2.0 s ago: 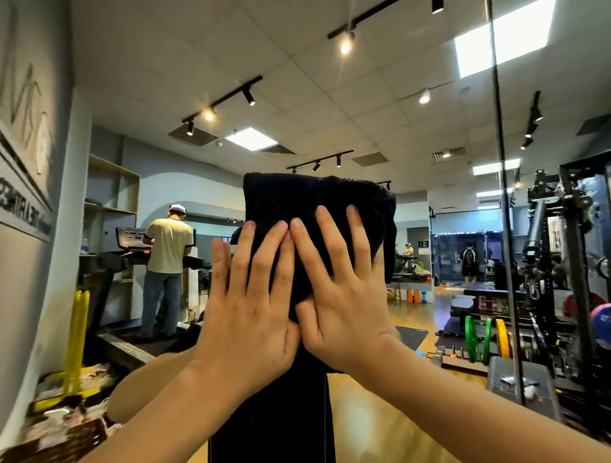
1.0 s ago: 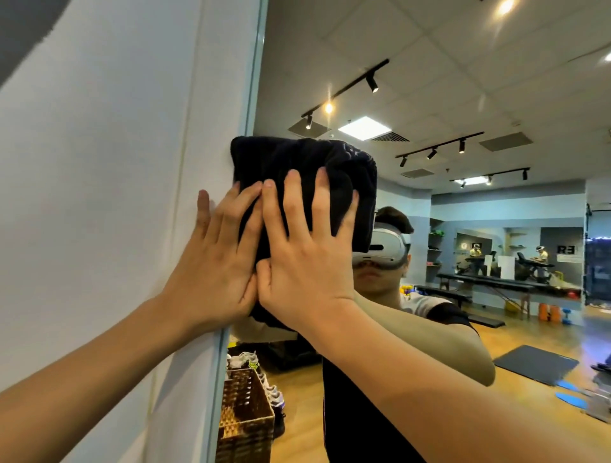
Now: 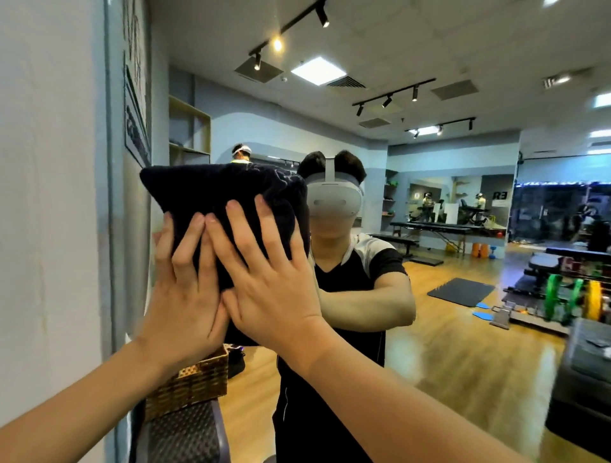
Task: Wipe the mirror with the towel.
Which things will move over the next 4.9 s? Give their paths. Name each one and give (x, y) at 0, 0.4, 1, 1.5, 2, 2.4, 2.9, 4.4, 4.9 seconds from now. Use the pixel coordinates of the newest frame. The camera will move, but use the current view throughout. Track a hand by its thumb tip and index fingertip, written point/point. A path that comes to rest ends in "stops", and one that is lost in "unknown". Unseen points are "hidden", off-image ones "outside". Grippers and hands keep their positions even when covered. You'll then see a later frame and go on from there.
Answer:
folded black towel: (234, 239) (355, 236) (609, 255) outside outside (555, 338) (392, 320) (177, 333) (177, 366)
left hand: (231, 281)/(204, 222) (353, 289)/(334, 227) (609, 305)/(585, 244) outside outside (522, 382)/(515, 327) (354, 371)/(354, 314) (150, 386)/(134, 331) (156, 407)/(141, 344)
right hand: (233, 276)/(223, 215) (353, 278)/(355, 220) (610, 289)/outside outside outside (524, 382)/(533, 319) (356, 370)/(367, 305) (146, 390)/(147, 327) (162, 408)/(152, 338)

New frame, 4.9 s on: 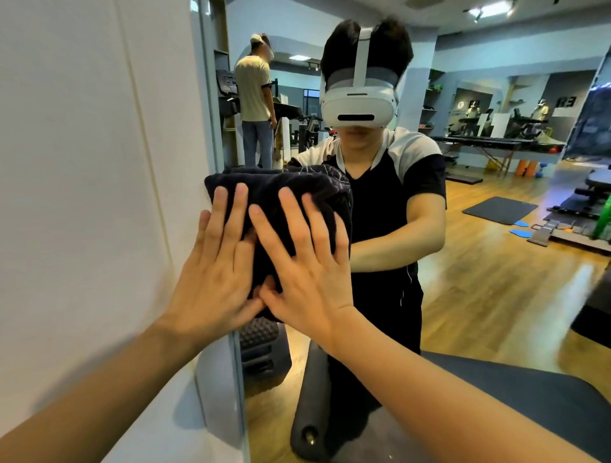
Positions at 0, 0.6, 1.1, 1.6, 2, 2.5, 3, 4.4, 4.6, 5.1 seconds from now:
folded black towel: (284, 234) (301, 233) (482, 247) outside outside outside outside (456, 342) (386, 332) (280, 322)
left hand: (267, 270)/(248, 213) (310, 268)/(293, 207) (483, 286)/(482, 234) outside outside outside outside (415, 358)/(409, 334) (342, 345)/(332, 325) (243, 340)/(239, 324)
right hand: (275, 270)/(264, 203) (312, 264)/(305, 206) (489, 281)/(501, 225) outside outside outside (602, 395)/outside (406, 368)/(428, 324) (340, 361)/(356, 318) (244, 355)/(255, 313)

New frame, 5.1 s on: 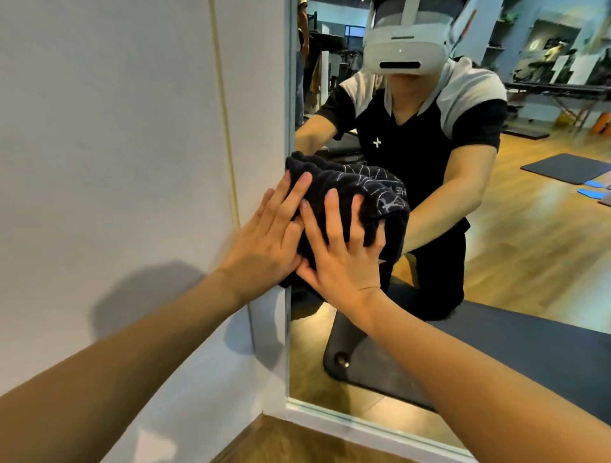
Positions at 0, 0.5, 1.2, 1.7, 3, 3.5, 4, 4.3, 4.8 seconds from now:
folded black towel: (342, 215) (334, 287) (506, 321) outside outside (571, 407) (416, 370) (357, 356) (324, 349)
left hand: (298, 231)/(294, 213) (304, 302)/(303, 275) (484, 346)/(482, 308) outside outside (523, 409)/(526, 403) (379, 376)/(385, 366) (317, 359)/(325, 349) (288, 360)/(295, 348)
right hand: (298, 249)/(315, 199) (315, 316)/(312, 280) (495, 351)/(508, 317) outside outside (538, 422)/(534, 397) (397, 390)/(392, 366) (337, 380)/(335, 350) (311, 377)/(308, 350)

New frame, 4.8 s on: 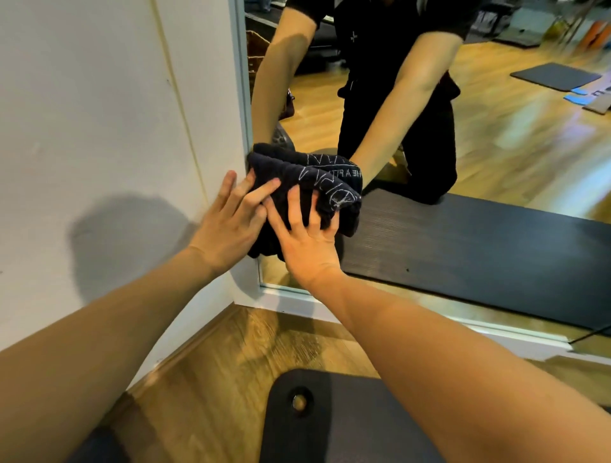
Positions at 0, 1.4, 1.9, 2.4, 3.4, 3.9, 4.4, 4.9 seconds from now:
folded black towel: (302, 199) (412, 254) (580, 280) outside (586, 329) (584, 331) (519, 316) (402, 296)
left hand: (254, 215)/(262, 194) (386, 277)/(398, 261) (552, 308)/(563, 293) (583, 327)/(598, 311) (573, 359)/(578, 335) (567, 315)/(560, 320) (492, 303)/(482, 300) (367, 285)/(364, 288)
right hand: (286, 243)/(280, 191) (438, 280)/(415, 256) outside/(592, 285) outside (598, 330)/(610, 342) outside/(588, 319) (565, 309)/(534, 312) (439, 296)/(422, 305)

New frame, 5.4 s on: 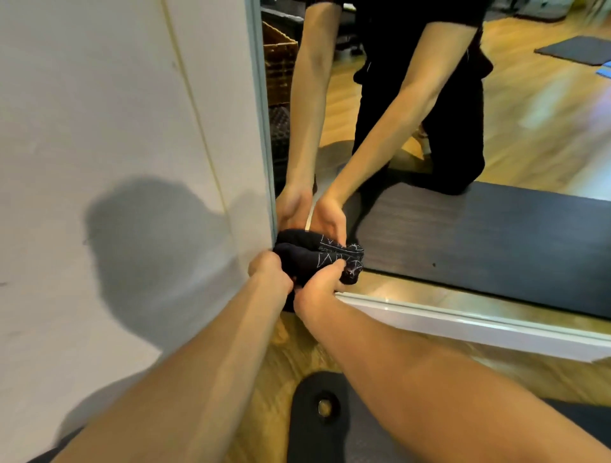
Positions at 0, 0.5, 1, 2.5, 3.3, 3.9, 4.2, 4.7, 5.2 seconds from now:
folded black towel: (311, 265) (318, 243) (347, 66) hidden hidden hidden hidden hidden hidden
left hand: (278, 268)/(275, 270) (298, 215)/(274, 230) (347, 26)/(281, 40) unknown
right hand: (340, 253)/(336, 272) (327, 223)/(356, 254) (367, 28)/(419, 100) unknown

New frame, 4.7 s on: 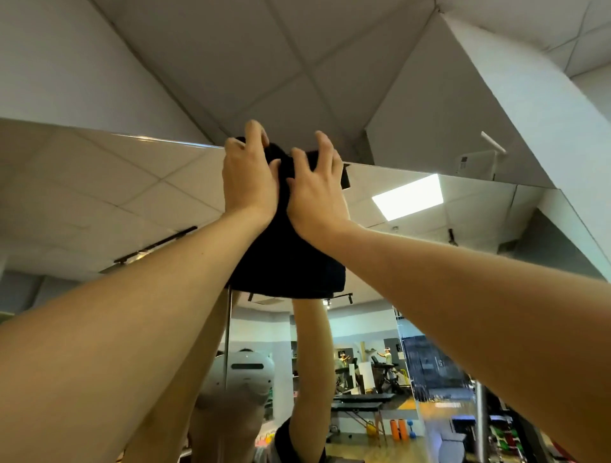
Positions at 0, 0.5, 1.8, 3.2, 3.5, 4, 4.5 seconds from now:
folded black towel: (286, 227) (281, 218) (329, 210) (493, 220) (518, 221) (549, 222) (558, 224)
left hand: (272, 159)/(265, 148) (277, 183)/(267, 153) (333, 179)/(324, 152) (504, 197)/(492, 174) (527, 198)/(515, 175) (557, 200)/(546, 178) (570, 201)/(556, 183)
right hand: (288, 180)/(292, 156) (280, 183)/(281, 149) (337, 174)/(335, 151) (513, 194)/(488, 175) (535, 196)/(518, 179) (568, 199)/(556, 181) (575, 200)/(563, 182)

